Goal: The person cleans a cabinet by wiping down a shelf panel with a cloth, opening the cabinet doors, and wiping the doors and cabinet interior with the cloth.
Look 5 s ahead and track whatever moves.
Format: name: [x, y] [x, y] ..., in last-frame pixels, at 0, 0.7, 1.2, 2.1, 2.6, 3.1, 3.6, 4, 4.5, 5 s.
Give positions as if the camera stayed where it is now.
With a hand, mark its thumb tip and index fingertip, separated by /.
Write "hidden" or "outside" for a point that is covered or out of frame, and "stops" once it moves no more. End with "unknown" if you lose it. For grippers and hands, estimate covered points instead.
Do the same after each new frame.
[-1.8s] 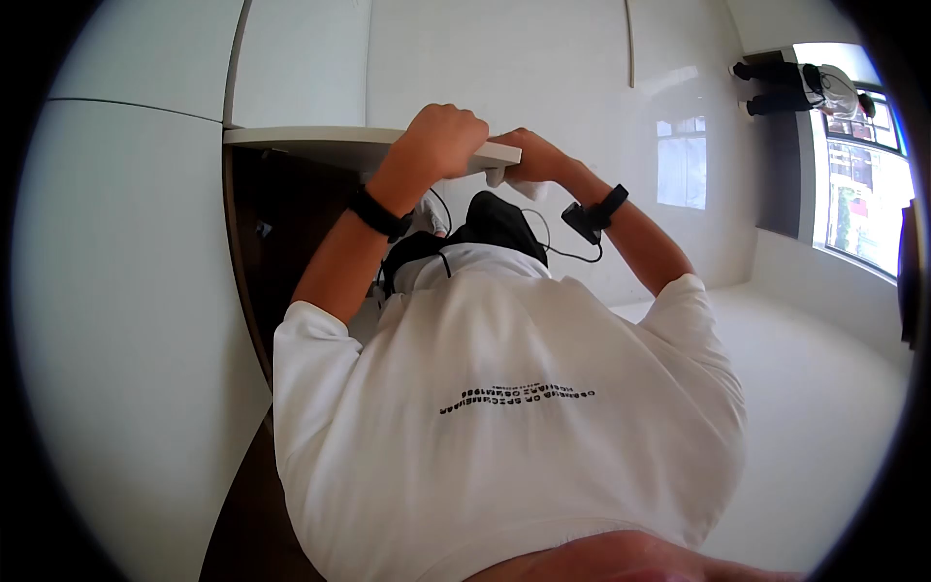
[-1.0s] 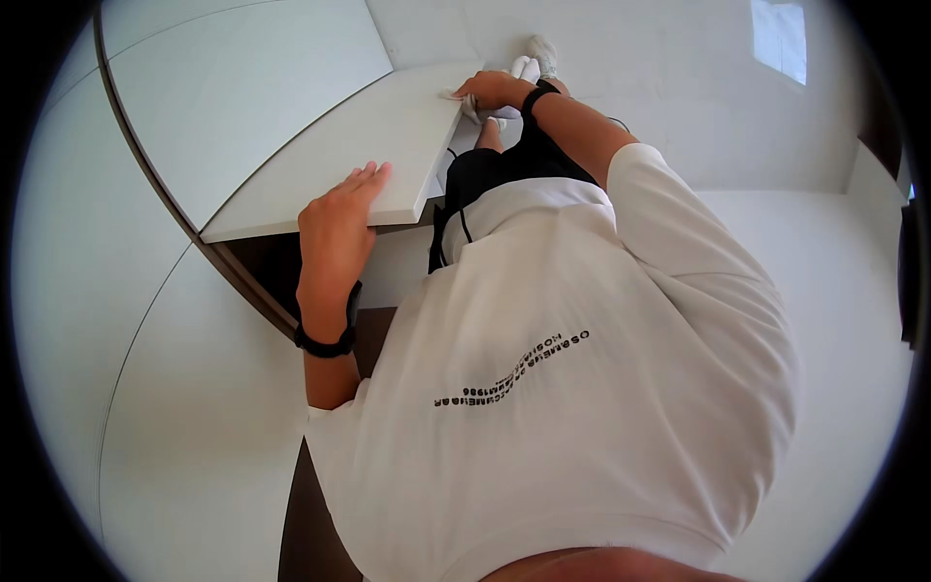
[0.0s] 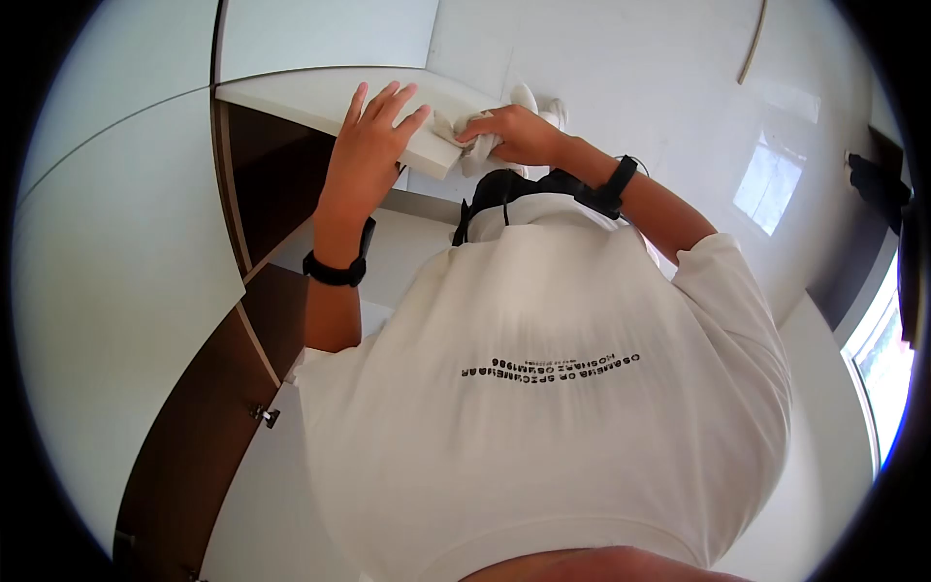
white cloth: [468, 140] [361, 187] [263, 126] outside outside outside outside outside outside outside
white cabinet door: [335, 105] [333, 118] [326, 164] [276, 157] [287, 123] [289, 113] stops
white cabinet door: [327, 32] [327, 32] [327, 32] [327, 32] [327, 32] outside outside outside outside [306, 20]
left hand: [379, 144]/[423, 107] [444, 220]/[425, 208] [376, 246]/[362, 242] [288, 255]/[304, 247] [271, 249]/[299, 215] [276, 226]/[297, 204] [233, 41]/[229, 38] outside outside outside
right hand: [496, 148]/[462, 141] [377, 178]/[338, 177] [252, 121]/[238, 111] outside outside outside outside outside unknown

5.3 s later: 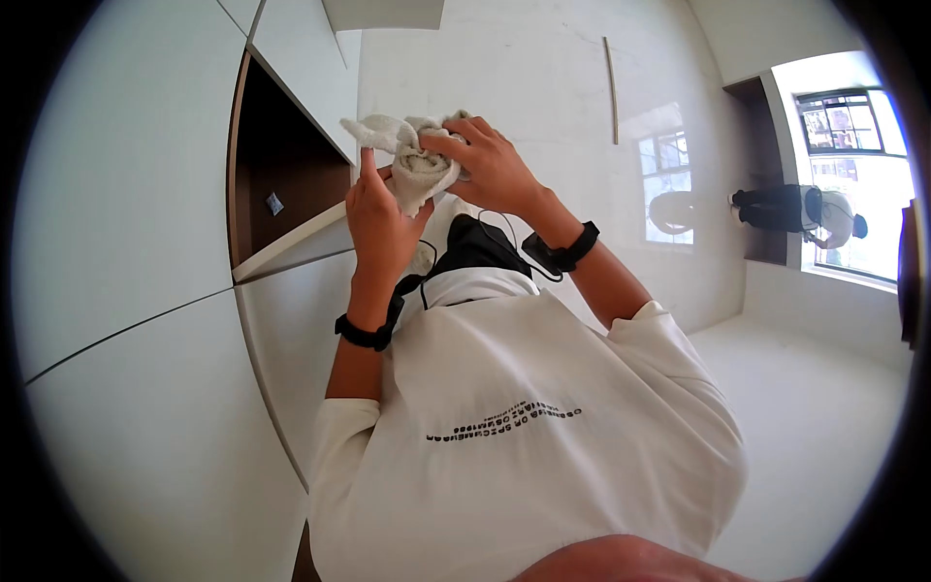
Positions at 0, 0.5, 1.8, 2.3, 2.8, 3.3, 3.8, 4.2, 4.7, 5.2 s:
white cloth: [419, 160] [400, 180] [456, 217] [390, 240] [400, 238] [364, 231] [351, 233] [317, 248] [408, 244] [316, 260]
left hand: [422, 192]/[376, 142] [427, 236]/[403, 160] outside outside [361, 277]/[334, 240] [385, 264]/[356, 209] [334, 239]/[322, 234] [304, 265]/[299, 233] [392, 275]/[376, 231] [322, 281]/[301, 264]
right hand: [446, 181]/[423, 141] [422, 190]/[413, 168] [374, 222]/[380, 211] [325, 265]/[320, 245] [407, 251]/[409, 235] [367, 256]/[368, 210] [422, 265]/[412, 236] [338, 252]/[352, 237] [426, 185]/[426, 207] [327, 280]/[320, 231]

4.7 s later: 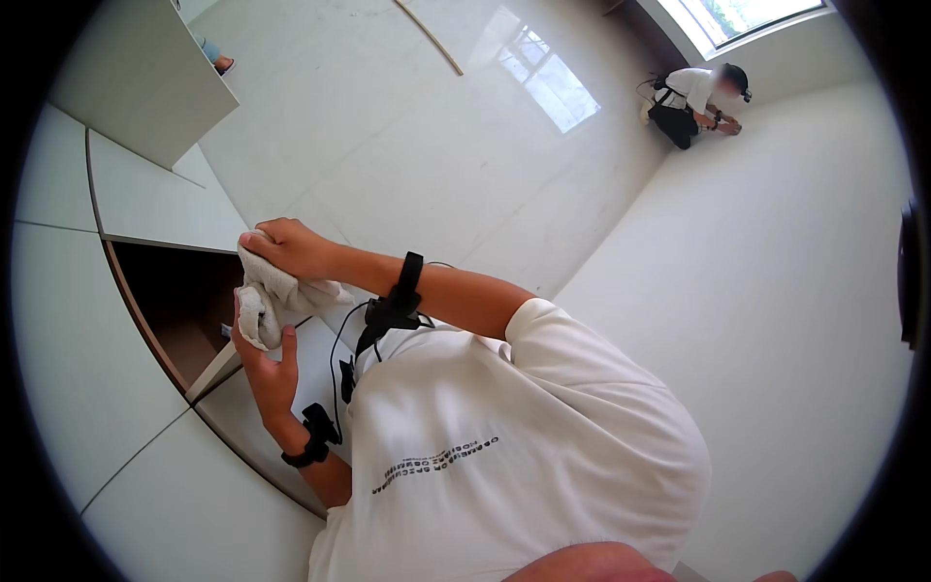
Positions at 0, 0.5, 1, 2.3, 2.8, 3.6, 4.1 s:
white cloth: [272, 295] [219, 357] [195, 380] [278, 326] [287, 277] [263, 307] [378, 251]
white cabinet door: [233, 354] [233, 354] [233, 354] [233, 354] [233, 354] [314, 296] [281, 371]
left hand: [281, 328]/[245, 304] [248, 370]/[218, 368] [258, 381]/[228, 387] [213, 308]/[221, 305] [198, 313]/[216, 296] [205, 365]/[196, 327] [304, 252]/[302, 229]
right hand: [243, 242]/[266, 257] [237, 367]/[207, 334] [215, 399]/[185, 363] [275, 320]/[271, 300] [302, 272]/[302, 258] [224, 361]/[227, 347] [302, 271]/[317, 266]

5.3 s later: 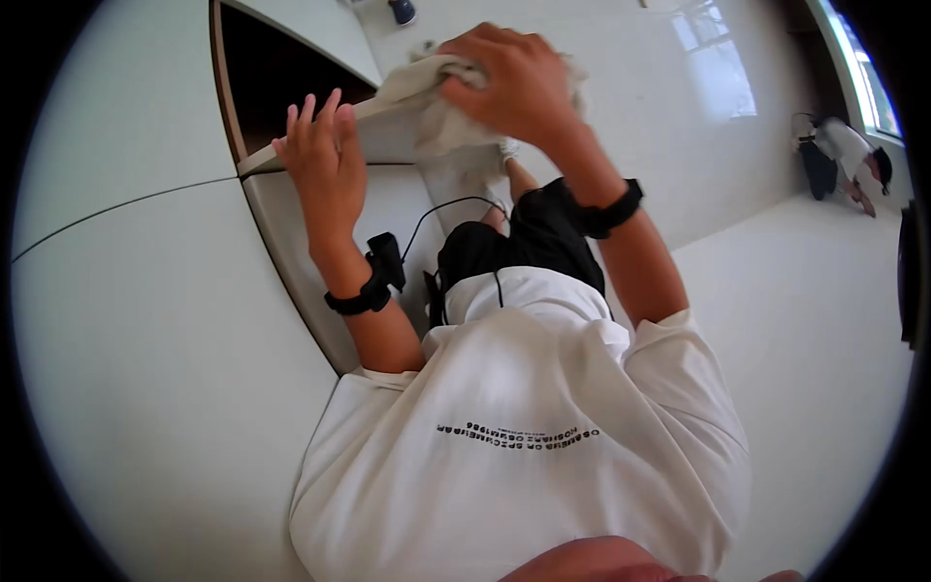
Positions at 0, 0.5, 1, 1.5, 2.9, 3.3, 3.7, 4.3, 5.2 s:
white cloth: [451, 102] [601, 75] [545, 109] [540, 104] [351, 151] [345, 141] [342, 116] [289, 112] outside
white cabinet door: [386, 131] [436, 57] [492, 42] [458, 26] [334, 130] [336, 124] [380, 119] [380, 90] [390, 15]
left hand: [347, 114]/[336, 92] [580, 77]/[554, 60] [582, 98]/[571, 59] [590, 93]/[572, 54] [404, 129]/[344, 142] [404, 126]/[334, 145] [409, 135]/[354, 141] [438, 103]/[355, 117] [439, 62]/[401, 46]
right hand: [456, 79]/[451, 53] [621, 60]/[596, 37] [550, 110]/[544, 105] [541, 101]/[521, 96] [363, 152]/[343, 155] [367, 136]/[340, 139] [390, 88]/[320, 122] [285, 159]/[258, 184] outside

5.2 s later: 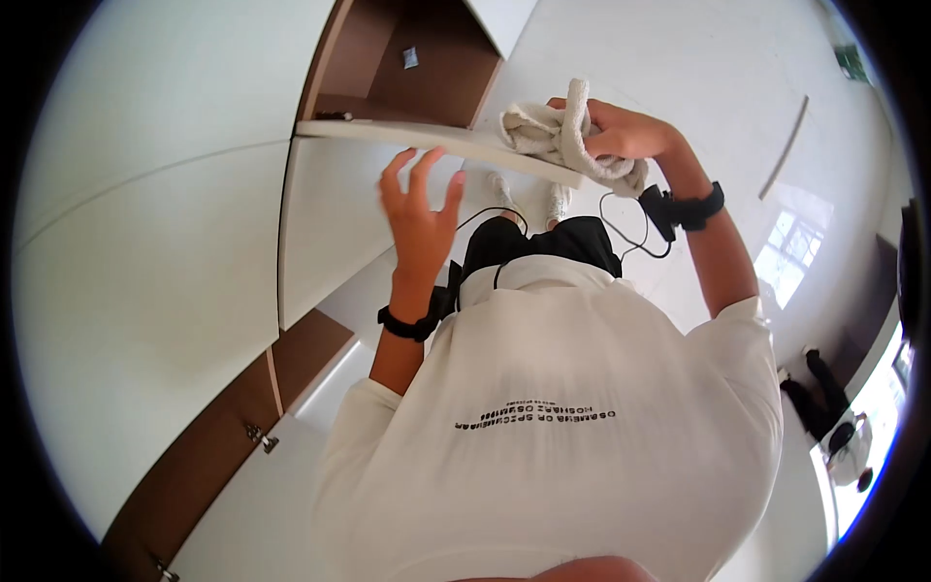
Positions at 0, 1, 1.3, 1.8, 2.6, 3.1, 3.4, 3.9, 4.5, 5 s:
white cloth: [564, 138] [574, 171] [578, 183] [580, 171] [590, 175] [578, 177] [569, 76] [553, 21] outside outside
white cabinet door: [436, 143] [448, 159] [438, 154] [422, 143] [429, 139] [435, 108] [426, 58] [411, 9] [371, 38] [355, 44]
left hand: [458, 181]/[440, 154] [507, 182]/[534, 163] [515, 170]/[555, 155] [541, 166]/[569, 151] [549, 167]/[560, 164] [577, 124]/[556, 107] [566, 20]/[539, 17] [463, 6]/outside [527, 15]/[514, 10] [439, 19]/[427, 15]
right hand: [574, 153]/[542, 126] [580, 201]/[569, 169] [588, 195]/[581, 165] [580, 186]/[585, 156] [582, 185]/[601, 162] [573, 140]/[586, 143] [565, 40]/[585, 58] [540, 2]/[557, 0] outside outside

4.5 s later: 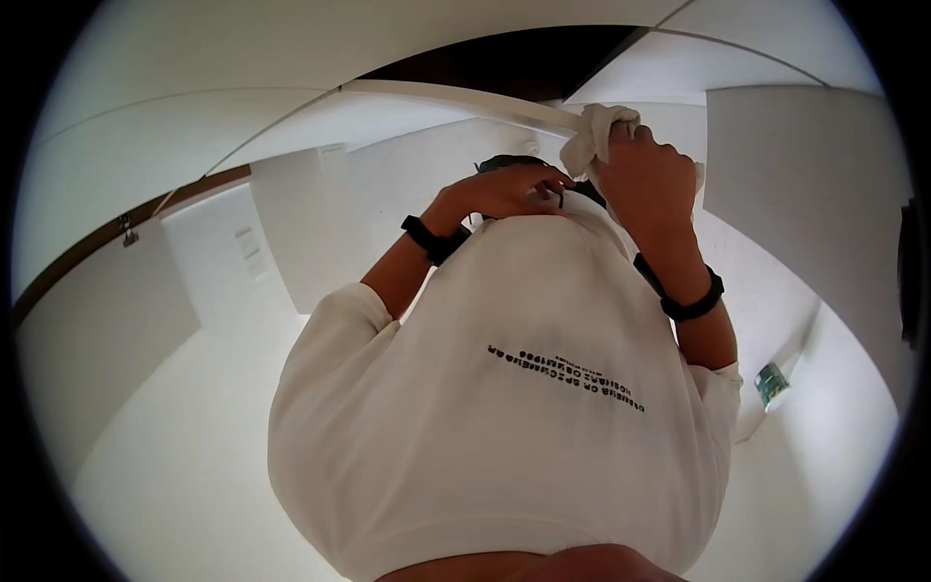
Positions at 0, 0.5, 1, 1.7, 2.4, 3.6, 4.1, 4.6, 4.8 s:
white cloth: [599, 138] [529, 106] [652, 97] [595, 68] [625, 79] [743, 195] [769, 220] [787, 245] [784, 251]
white cabinet door: [465, 105] [448, 92] [507, 81] [528, 70] [549, 65] stops
white cabinet door: [669, 70] [669, 70] [669, 70] [669, 70] [690, 64] [749, 90] [755, 84] [753, 95] [749, 101]
left hand: [561, 216]/[569, 186] [524, 133]/[527, 111] [648, 106]/[641, 89] [515, 43]/[517, 29] [602, 61]/[596, 50] [777, 143]/[798, 139] [801, 186]/[813, 179] [801, 212]/[802, 209] [792, 225]/[791, 219]
right hand: [614, 156]/[623, 151] [545, 114]/[559, 94] [685, 131]/[683, 97] [697, 111]/[702, 47] [674, 87]/[672, 24] [764, 222]/[747, 197] [780, 211]/[775, 205] [769, 250]/[778, 248] [772, 263]/[779, 267]

